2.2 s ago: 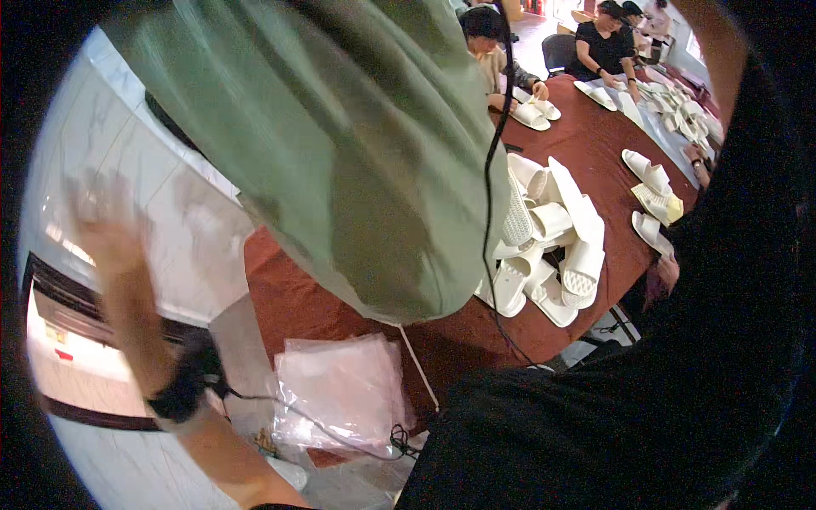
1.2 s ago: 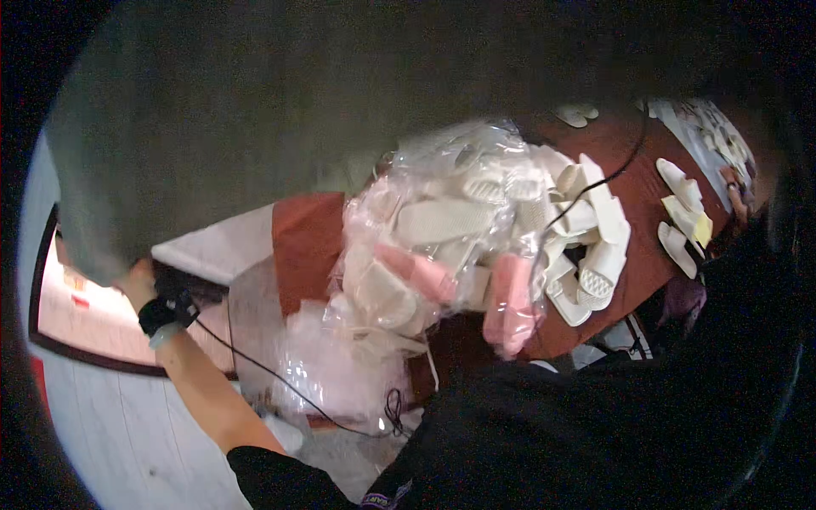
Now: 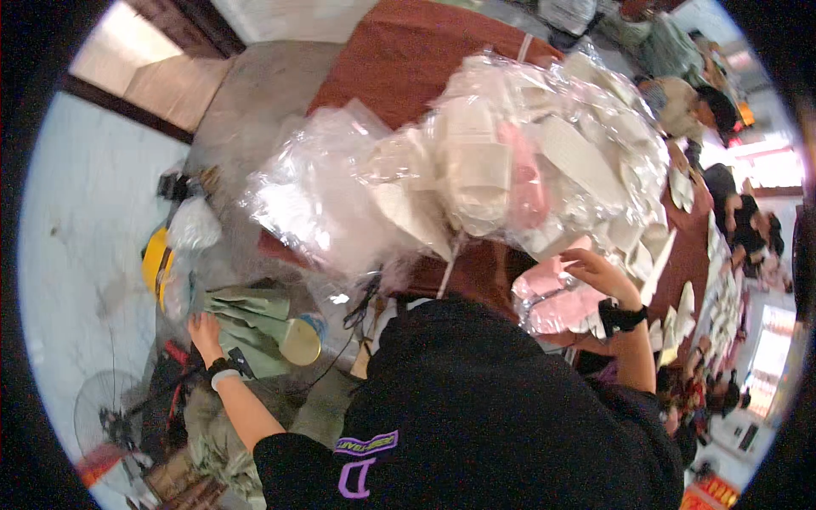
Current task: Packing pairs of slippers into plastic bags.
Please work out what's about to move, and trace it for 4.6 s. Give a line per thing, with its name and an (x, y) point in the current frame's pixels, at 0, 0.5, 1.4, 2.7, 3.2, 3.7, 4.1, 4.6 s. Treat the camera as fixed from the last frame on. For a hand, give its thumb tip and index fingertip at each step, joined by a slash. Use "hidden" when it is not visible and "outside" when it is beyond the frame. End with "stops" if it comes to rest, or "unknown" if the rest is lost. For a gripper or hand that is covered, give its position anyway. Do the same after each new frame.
pair of pink slippers: (558, 296) (557, 290) (654, 257) (646, 242) stops
pair of white slippers: (411, 204) (415, 208) (634, 98) (714, 270) (713, 254) (713, 254) (713, 254) (481, 243)
clear plastic bag: (408, 191) (417, 202) (614, 69) (707, 191) (648, 56) (512, 194) (326, 211) (353, 191)
clear plastic bag: (556, 296) (557, 292) (657, 262) (652, 247) stops
left hand: (203, 314)/(193, 309) (394, 214)/(372, 201) (582, 24)/(560, 15) (639, 63)/(630, 60) outside (417, 139)/(452, 141) (229, 195)/(235, 188) (301, 141)/(295, 132)
right hand: (571, 272)/(564, 254) (577, 321)/(608, 303) (670, 284)/(670, 277) (739, 222)/(738, 212) (763, 164)/(764, 154) (507, 356)/(495, 345) (522, 240)/(523, 213) (461, 270)/(470, 252)

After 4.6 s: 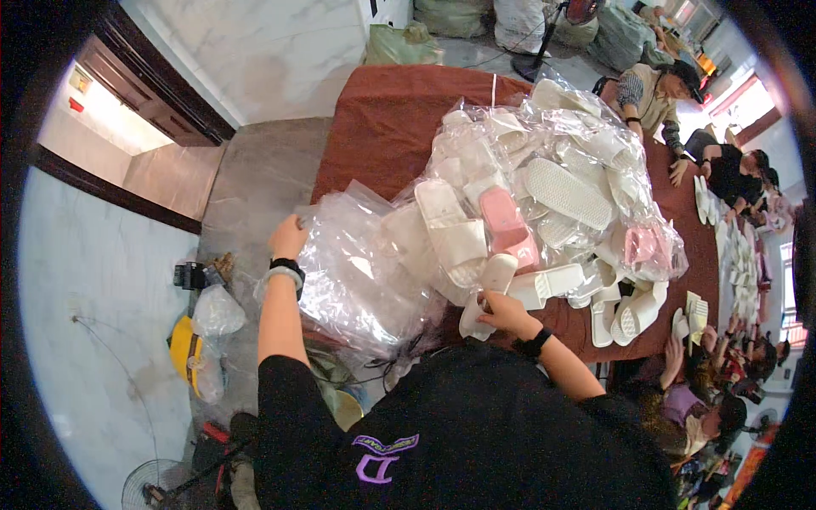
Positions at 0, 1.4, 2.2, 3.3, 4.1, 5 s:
pair of white slippers: (491, 296) (544, 317) (544, 317) hidden hidden hidden
clear plastic bag: (363, 268) (361, 284) hidden hidden hidden hidden
pair of white slippers: (449, 232) (479, 246) (590, 304) (488, 294) stops
clear plastic bag: (449, 232) (501, 253) (633, 208) (337, 273) stops
left hand: (304, 231)/(296, 222) (503, 301)/(497, 261) (585, 143)/(573, 137) (307, 302)/(314, 293) (314, 294)/(322, 282) (309, 301)/(312, 285)
right hand: (480, 319)/(484, 301) (579, 246)/(576, 247) (612, 279)/(632, 235) (420, 287)/(418, 289) (375, 323)/(378, 332) (378, 326)/(383, 324)

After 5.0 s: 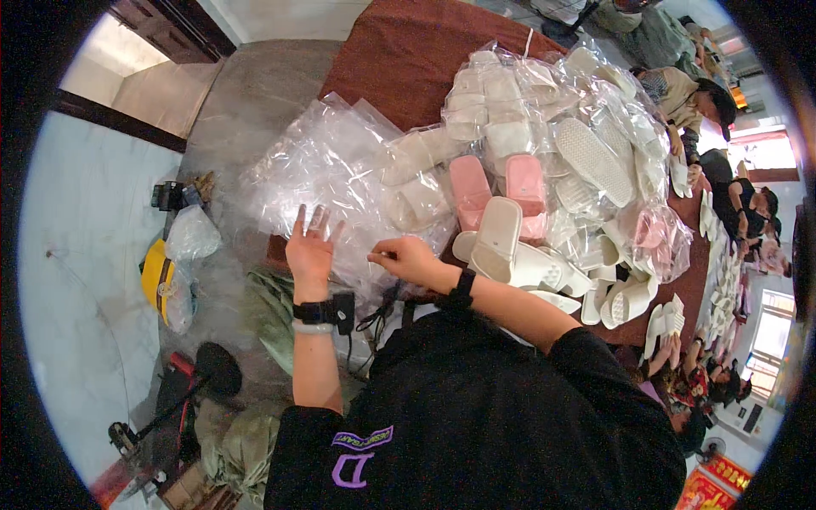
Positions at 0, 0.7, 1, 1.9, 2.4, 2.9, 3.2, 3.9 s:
clear plastic bag: (334, 191) (359, 201) (348, 194) (359, 197) (359, 197) (359, 197) (359, 197) hidden
pair of white slippers: (418, 178) (418, 178) (418, 163) (590, 150) (564, 245) (606, 225) (648, 241) (649, 217)
clear plastic bag: (418, 178) (418, 178) (418, 163) (594, 150) (579, 249) (641, 232) (694, 259) (698, 226)
left hand: (299, 221)/(304, 204) (296, 216)/(260, 203) (356, 235)/(334, 197) (413, 216)/(386, 168) (528, 231)/(526, 221) (645, 204)/(642, 197) (665, 216)/(670, 212) (604, 171)/(618, 145)
right hand: (373, 259)/(377, 258) (449, 215)/(444, 202) (436, 185)/(442, 177) (613, 201)/(602, 181) (574, 297)/(571, 285) (601, 277)/(607, 264) (630, 281)/(642, 263) (685, 227)/(683, 222)

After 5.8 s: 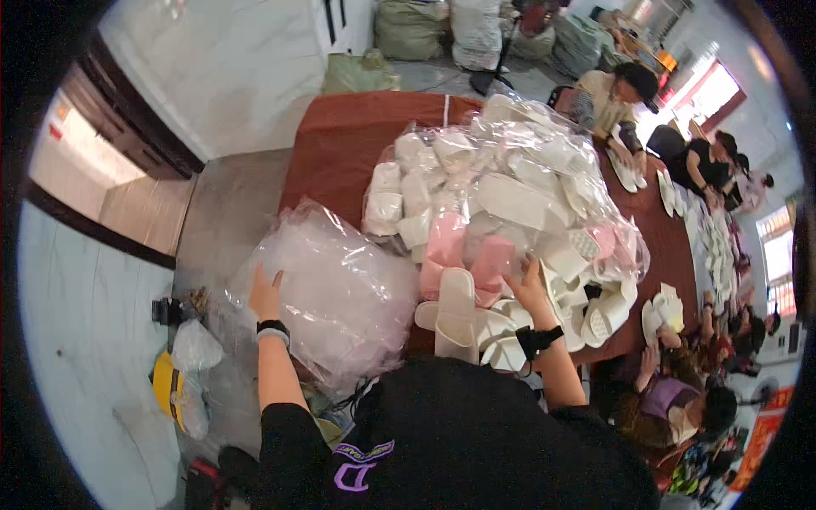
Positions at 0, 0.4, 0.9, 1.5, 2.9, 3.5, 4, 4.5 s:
pair of pink slippers: (467, 258) (466, 255) (534, 221) (474, 272) (495, 257) (513, 249) (491, 249) (495, 275)
clear plastic bag: (334, 287) (315, 287) (339, 296) stops
clear plastic bag: (469, 252) (469, 249) (547, 215) (496, 284) (573, 256) (598, 220) (612, 207) (622, 191)
left hand: (274, 274)/(259, 266) (352, 288)/(328, 261) (362, 294)/(343, 271) (455, 233)/(457, 234) (457, 288)/(456, 257) (479, 244)/(476, 229) (485, 128)/(484, 133) (449, 125)/(447, 118)
right hand: (505, 273)/(528, 248) (510, 265)/(521, 257) (600, 238)/(598, 233) (532, 345)/(525, 335) (628, 223)/(622, 216) (648, 181)/(641, 175) (679, 195)/(672, 189) (678, 180)/(671, 175)

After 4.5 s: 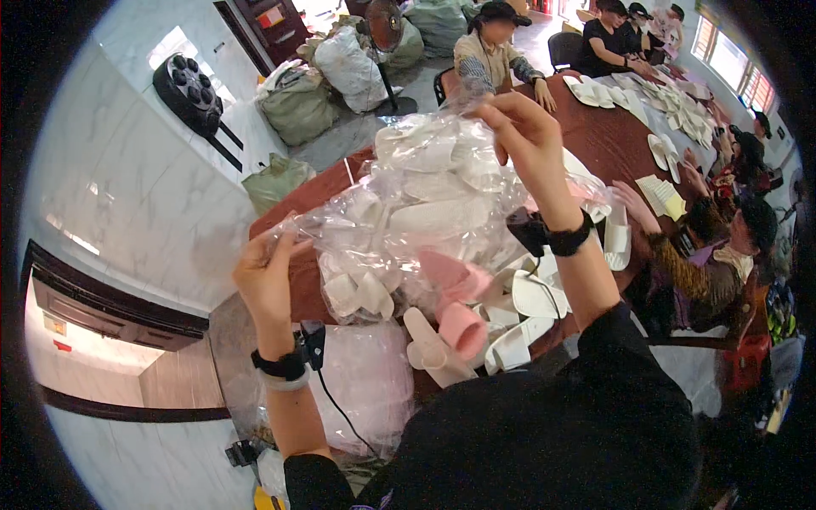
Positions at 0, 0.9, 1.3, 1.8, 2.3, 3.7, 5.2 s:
pair of pink slippers: (542, 201) (542, 201) (542, 201) (542, 201) (542, 201) (594, 223) (549, 253)
clear plastic bag: (402, 198) (294, 385) (305, 395) (308, 382) (325, 378) stops
clear plastic bag: (551, 200) (551, 200) (551, 200) (551, 200) (551, 200) (599, 224) (513, 129)
left hand: (276, 243)/(278, 236) (278, 411)/(282, 413) (284, 417)/(283, 425) (362, 385)/(328, 371) (336, 386)/(316, 375) (435, 355)/(412, 320) (400, 154)/(407, 145)
right hand: (488, 115)/(480, 117) (401, 369)/(380, 347) (401, 378)/(390, 362) (417, 374)/(404, 351) (467, 365)/(457, 349) (579, 230)/(584, 224) (634, 138)/(627, 94)

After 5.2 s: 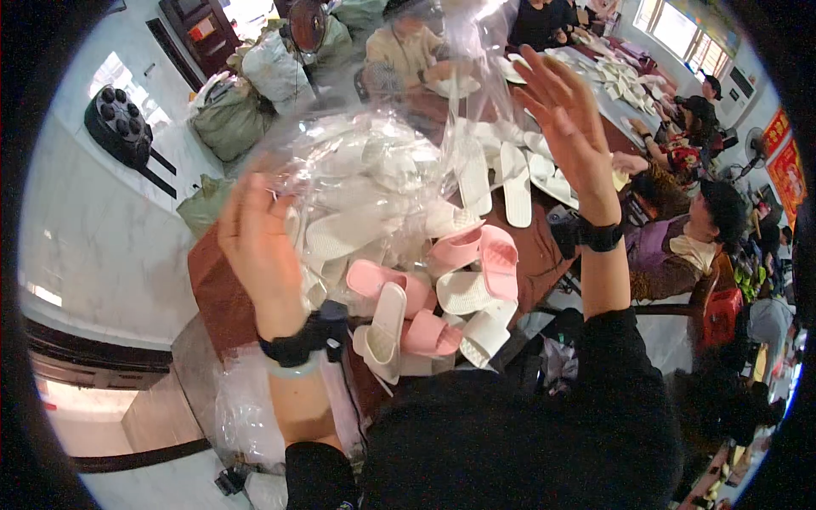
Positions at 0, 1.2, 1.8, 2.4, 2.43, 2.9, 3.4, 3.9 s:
pair of pink slippers: (479, 255) (479, 255) (479, 255) (479, 255) (479, 255) (479, 255) (501, 193) (477, 155)
clear plastic bag: (389, 127) (275, 401) (284, 396) stops
white slipper: (486, 334) (486, 334) (486, 334) (486, 334) (486, 334) (487, 333) (500, 276) (527, 235)
white slipper: (469, 292) (469, 292) (469, 292) (469, 292) (469, 292) (469, 292) (501, 231) (505, 184)
left hand: (265, 182)/(276, 169) (245, 453)/(248, 448) (289, 392)/(251, 385) (289, 393)/(254, 384) (286, 393)/(251, 385) (320, 396)/(285, 378) (311, 403)/(276, 388) (314, 402)/(277, 393)
right hand: (551, 113)/(542, 61) (310, 346)/(303, 345) (331, 375)/(313, 354) (475, 291)/(476, 269) (499, 286)/(504, 263) (491, 337)/(490, 333) (510, 243)/(508, 239) (476, 245)/(477, 231)

